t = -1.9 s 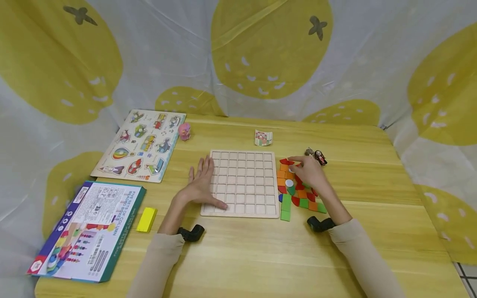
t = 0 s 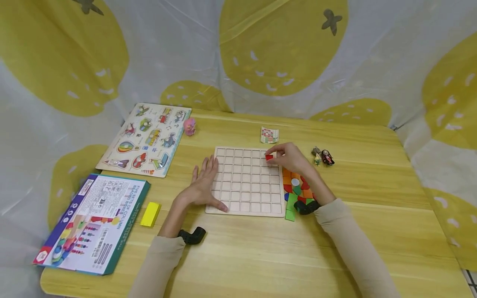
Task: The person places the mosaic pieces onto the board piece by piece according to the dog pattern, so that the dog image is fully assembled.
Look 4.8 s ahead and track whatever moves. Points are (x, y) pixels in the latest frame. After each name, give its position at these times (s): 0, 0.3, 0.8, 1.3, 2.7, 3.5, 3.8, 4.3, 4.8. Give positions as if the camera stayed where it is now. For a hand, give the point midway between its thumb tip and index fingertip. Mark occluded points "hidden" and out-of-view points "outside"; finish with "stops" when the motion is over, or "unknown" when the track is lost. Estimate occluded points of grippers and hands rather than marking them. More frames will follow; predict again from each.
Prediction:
red quarter-circle tile: (269, 157) (254, 157) (250, 155) stops
orange square tile: (296, 175) (296, 175) (296, 175) (296, 175) (296, 175) (296, 175) (297, 175) (293, 170) (242, 153)
right hand: (262, 159) (247, 158) (245, 154) (242, 153) (299, 174) (294, 176) (293, 176) (287, 171) (237, 155)

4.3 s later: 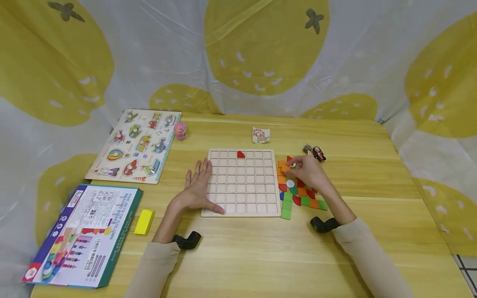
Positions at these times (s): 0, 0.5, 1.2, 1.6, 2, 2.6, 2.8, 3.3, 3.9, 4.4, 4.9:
orange square tile: (285, 168) (234, 154) stops
red quarter-circle tile: (299, 163) (299, 163) (299, 163) (299, 163) (299, 163) (299, 163) (299, 163) (299, 163) (298, 168) (294, 172) (293, 173)
right hand: (280, 169) (229, 156) (228, 155) (227, 155) (227, 155) (263, 167) (288, 174) (297, 165) (296, 169) (294, 174) (292, 175)

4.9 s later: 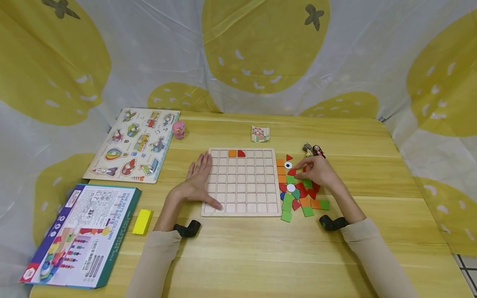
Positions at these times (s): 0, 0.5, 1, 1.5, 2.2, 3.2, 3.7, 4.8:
red quarter-circle tile: (292, 172) (294, 171) (254, 157) (225, 153) stops
red quarter-circle tile: hidden hidden hidden (306, 170) (306, 170) (306, 170) (307, 174) (220, 160)
right hand: (291, 174) (293, 173) (252, 159) (221, 153) (222, 154) (301, 171) (305, 175) (216, 160)

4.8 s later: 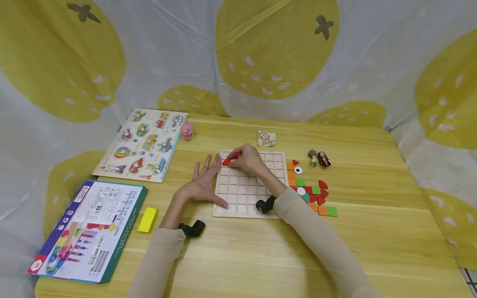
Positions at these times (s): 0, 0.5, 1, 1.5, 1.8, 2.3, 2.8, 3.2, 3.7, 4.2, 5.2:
green square tile: (300, 182) (300, 182) (300, 182) (300, 182) (303, 181) (304, 179) (242, 172) (227, 171) stops
right hand: (223, 162) (221, 162) (228, 161) (300, 180) (299, 181) (298, 180) (237, 174) (222, 172) (221, 171) (220, 171) (318, 184)

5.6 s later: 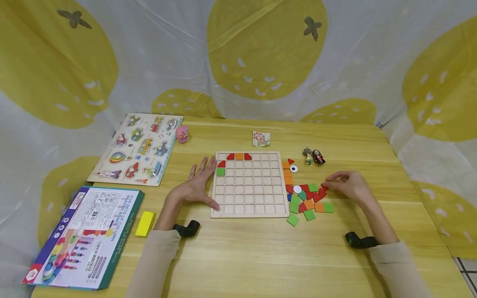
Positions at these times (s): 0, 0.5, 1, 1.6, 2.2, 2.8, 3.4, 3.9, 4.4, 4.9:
red quarter-circle tile: (323, 188) (323, 186) (320, 183) (229, 179) (220, 179) stops
round white eye tile: (294, 169) (294, 169) (294, 169) (294, 169) (294, 169) (294, 169) (294, 169) (294, 169) (275, 166) (231, 164)
right hand: (321, 183) (319, 188) (313, 185) (224, 181) (214, 181) (235, 173) (293, 170) (289, 171) (270, 168) (226, 166)

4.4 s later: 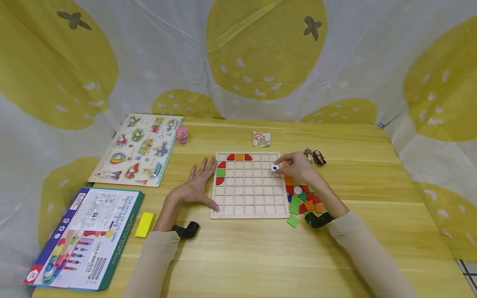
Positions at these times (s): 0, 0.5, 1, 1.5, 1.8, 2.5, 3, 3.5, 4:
round white eye tile: (275, 167) (231, 165) stops
red quarter-circle tile: (305, 189) (305, 189) (305, 189) (305, 189) (305, 189) (305, 189) (304, 187) (305, 183) (271, 174)
right hand: (270, 169) (226, 167) (224, 166) (223, 165) (228, 163) (288, 164) (299, 186) (302, 187) (270, 176)

